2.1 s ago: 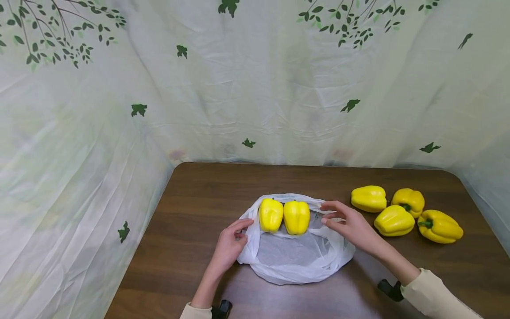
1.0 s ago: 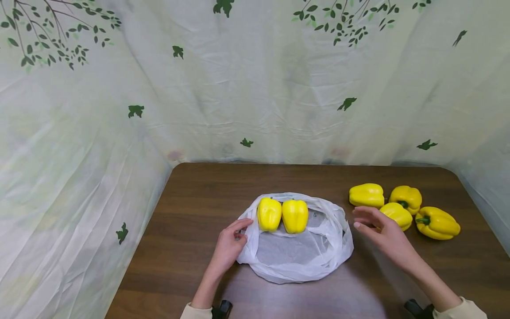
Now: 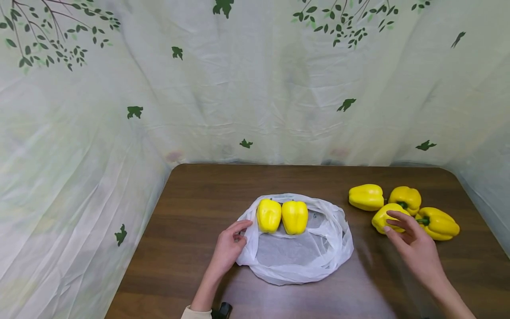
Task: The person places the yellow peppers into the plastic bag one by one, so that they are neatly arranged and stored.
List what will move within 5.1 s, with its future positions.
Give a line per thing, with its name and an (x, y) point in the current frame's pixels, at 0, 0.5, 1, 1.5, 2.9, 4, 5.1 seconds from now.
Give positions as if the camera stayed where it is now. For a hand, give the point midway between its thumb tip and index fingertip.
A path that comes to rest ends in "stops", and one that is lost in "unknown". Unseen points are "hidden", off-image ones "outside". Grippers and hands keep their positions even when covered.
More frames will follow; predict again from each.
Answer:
right hand: (378, 220) (389, 216) (390, 213) (391, 213) (387, 216) (385, 220) (376, 220)

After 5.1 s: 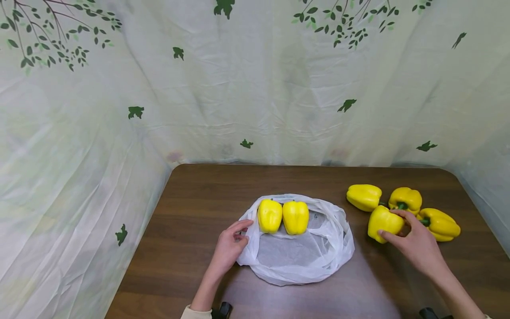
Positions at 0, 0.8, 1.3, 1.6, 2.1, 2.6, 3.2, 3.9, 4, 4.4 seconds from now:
yellow bell pepper: (386, 224) (375, 221) (370, 220) (367, 218) (359, 215) (352, 216) (339, 220) (325, 220) stops
right hand: (377, 220) (369, 217) (364, 215) (361, 214) (352, 210) (344, 213) (331, 215) (319, 214) (318, 214) (316, 212)

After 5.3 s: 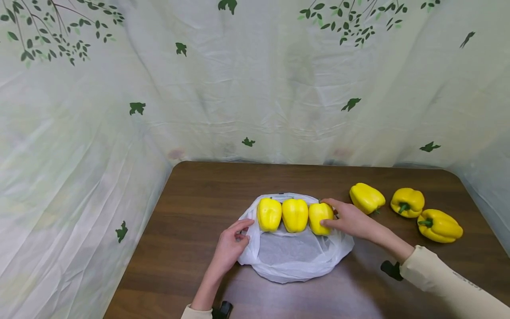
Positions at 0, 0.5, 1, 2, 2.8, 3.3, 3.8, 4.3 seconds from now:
right hand: (313, 213) (313, 212) (321, 212) (352, 206) (362, 197) (360, 199) stops

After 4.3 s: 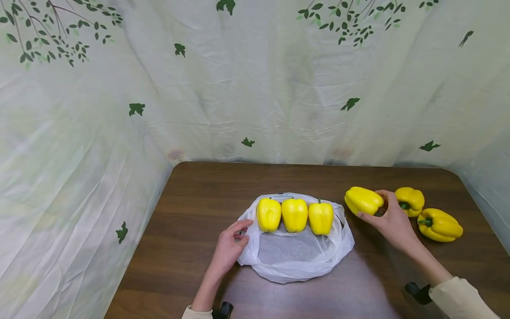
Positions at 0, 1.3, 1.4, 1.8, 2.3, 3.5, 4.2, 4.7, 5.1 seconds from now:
yellow bell pepper: (363, 202) (354, 198) (354, 198) (344, 199) (336, 202) (314, 212) (304, 220) (297, 226) (290, 232)
right hand: (362, 201) (357, 197) (355, 197) (346, 197) (336, 198) (313, 207) (302, 216) (294, 222) (287, 228)

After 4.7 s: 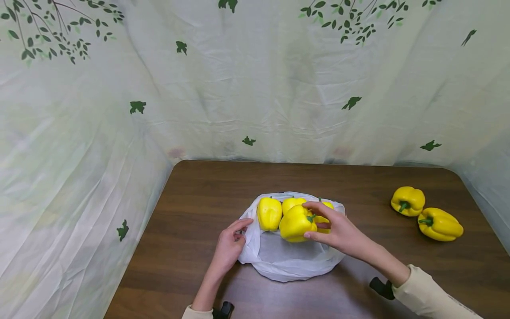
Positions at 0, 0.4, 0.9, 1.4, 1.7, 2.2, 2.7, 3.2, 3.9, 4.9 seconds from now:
yellow bell pepper: (298, 224) (292, 231) (284, 235) (281, 241) (277, 244) (274, 248) (271, 248) (268, 249) (266, 251) (265, 252)
right hand: (295, 220) (288, 226) (280, 232) (275, 238) (272, 241) (268, 245) (266, 242) (266, 241) (263, 246) (263, 246)

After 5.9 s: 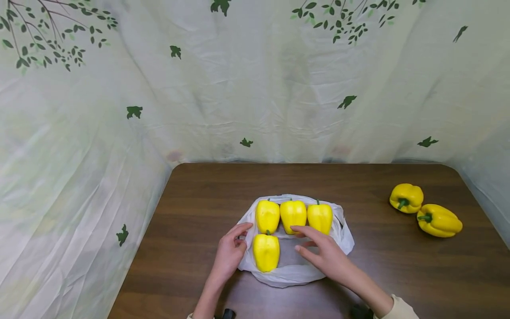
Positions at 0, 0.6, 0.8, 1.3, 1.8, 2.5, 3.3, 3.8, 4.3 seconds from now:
right hand: (286, 239) (297, 240) (302, 241) (317, 240) (328, 238) (350, 234) (376, 234) (392, 234) (408, 232)

